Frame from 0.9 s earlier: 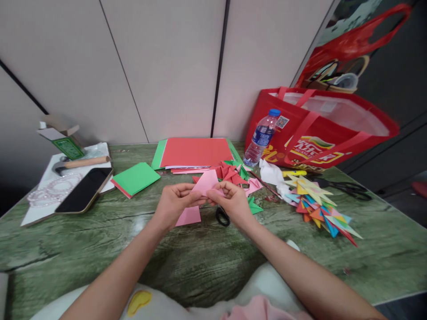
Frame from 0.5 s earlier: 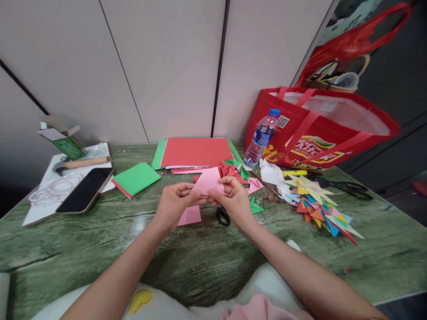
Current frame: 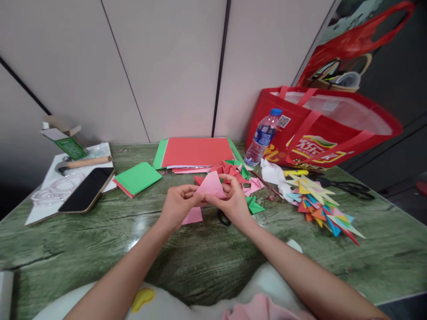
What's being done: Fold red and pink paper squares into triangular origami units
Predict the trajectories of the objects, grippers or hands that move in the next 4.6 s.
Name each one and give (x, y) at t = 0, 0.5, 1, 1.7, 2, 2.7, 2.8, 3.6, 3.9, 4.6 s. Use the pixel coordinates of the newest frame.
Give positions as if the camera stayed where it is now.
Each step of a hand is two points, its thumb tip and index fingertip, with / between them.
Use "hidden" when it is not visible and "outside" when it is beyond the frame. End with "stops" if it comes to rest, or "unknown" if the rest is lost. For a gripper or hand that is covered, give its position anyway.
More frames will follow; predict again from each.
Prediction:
folded pink origami paper: (211, 186) (211, 184) (208, 183) (204, 184) (212, 214) (208, 218) (207, 218) (203, 205) (205, 209) (199, 207)
left hand: (208, 195)/(207, 191) (208, 193)/(207, 191) (204, 191)/(202, 188) (200, 190)/(198, 189) (206, 210)/(208, 190) (206, 204)/(205, 175) (206, 205)/(205, 176) (202, 194)/(201, 194) (206, 196)/(206, 201) (203, 191)/(202, 193)
right hand: (208, 197)/(219, 179) (210, 196)/(218, 180) (211, 195)/(218, 182) (221, 185)/(223, 177) (212, 193)/(215, 179) (207, 197)/(207, 195) (207, 197)/(208, 198) (209, 195)/(210, 194) (209, 197)/(209, 194) (207, 203)/(198, 190)

